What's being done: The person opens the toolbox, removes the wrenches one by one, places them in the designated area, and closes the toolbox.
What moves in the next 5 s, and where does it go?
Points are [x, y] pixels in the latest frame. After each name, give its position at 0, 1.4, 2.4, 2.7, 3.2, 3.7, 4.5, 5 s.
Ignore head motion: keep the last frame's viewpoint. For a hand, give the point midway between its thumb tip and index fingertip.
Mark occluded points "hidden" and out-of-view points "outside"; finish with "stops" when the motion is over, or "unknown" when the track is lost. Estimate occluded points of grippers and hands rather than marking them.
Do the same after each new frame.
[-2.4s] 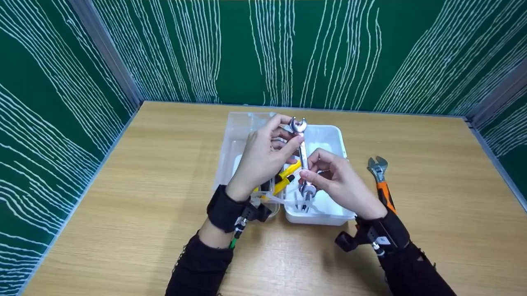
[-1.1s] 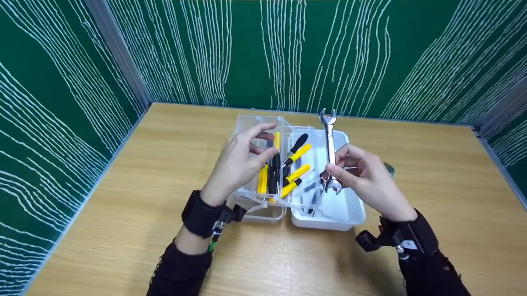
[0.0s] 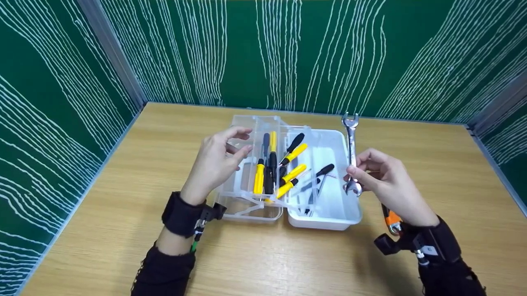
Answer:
silver open-end wrench: [352, 154] [373, 157] [386, 164] [391, 168] [399, 172] [407, 178] [408, 190] [407, 193]
left hand: [263, 138] [241, 136] [237, 137] [237, 138] [235, 139] [232, 141] stops
right hand: [360, 168] [379, 170] [396, 174] [400, 177] [407, 180] [415, 185] [418, 194] [417, 196]

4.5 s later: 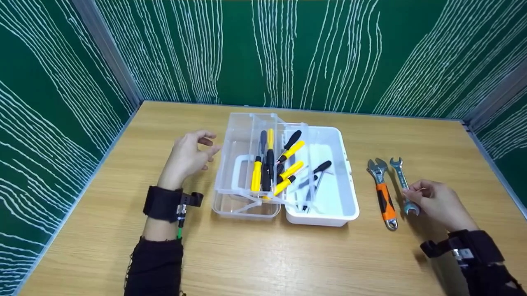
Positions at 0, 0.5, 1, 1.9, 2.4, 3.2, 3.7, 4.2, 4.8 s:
left hand: [229, 140] [229, 141] [230, 142] [231, 144] [231, 144] [232, 148] [234, 154] [229, 161] [237, 174]
right hand: [414, 190] [413, 192] [416, 194] [415, 195] [414, 195] [378, 163] [358, 161] stops

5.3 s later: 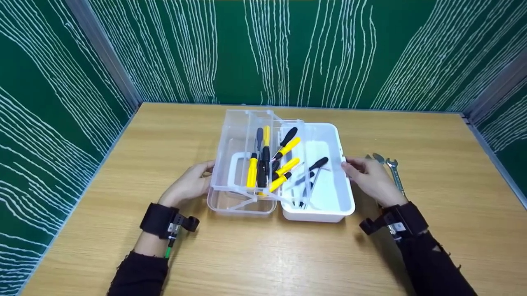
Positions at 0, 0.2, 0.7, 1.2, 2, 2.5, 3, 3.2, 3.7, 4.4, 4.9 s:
white plastic toolbox with clear lid: [282, 167] [282, 166] [282, 164] [286, 163] [297, 161] [303, 161] [307, 160] [308, 160] [312, 161] [315, 162] [316, 163]
left hand: [233, 167] [231, 163] [229, 153] [238, 143] [266, 139] [293, 143] [314, 150] [323, 153] [346, 162] [361, 170] [365, 176]

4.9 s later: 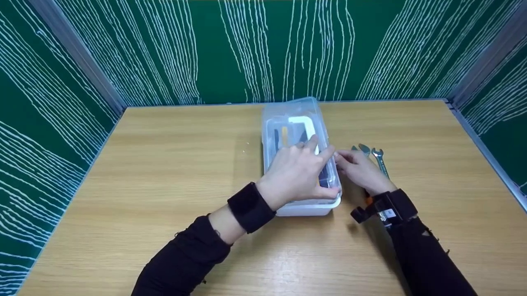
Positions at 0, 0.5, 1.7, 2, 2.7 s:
left hand: [347, 168] [349, 171] [316, 151] [297, 146] [295, 147]

